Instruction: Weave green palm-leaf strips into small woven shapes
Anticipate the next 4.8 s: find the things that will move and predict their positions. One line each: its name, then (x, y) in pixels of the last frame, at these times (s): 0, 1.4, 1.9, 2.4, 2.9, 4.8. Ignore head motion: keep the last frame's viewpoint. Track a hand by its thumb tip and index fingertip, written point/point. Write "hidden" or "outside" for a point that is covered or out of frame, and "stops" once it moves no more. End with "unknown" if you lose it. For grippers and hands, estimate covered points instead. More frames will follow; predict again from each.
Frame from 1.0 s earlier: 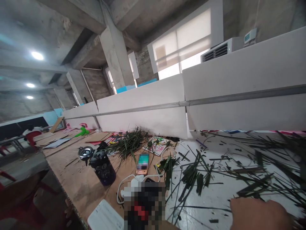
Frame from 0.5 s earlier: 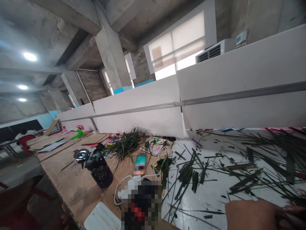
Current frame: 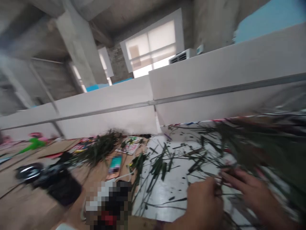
green palm-leaf strip: (222, 180) (216, 177) (219, 178) (219, 180) (231, 181) (225, 176)
left hand: (216, 196)/(223, 197) (215, 184)/(212, 183) (217, 189)/(215, 189) (221, 199)/(219, 194) (225, 203)/(224, 197) (222, 193)/(221, 192)
right hand: (222, 170)/(221, 174) (216, 171)/(218, 175) (224, 164)/(228, 173) unknown

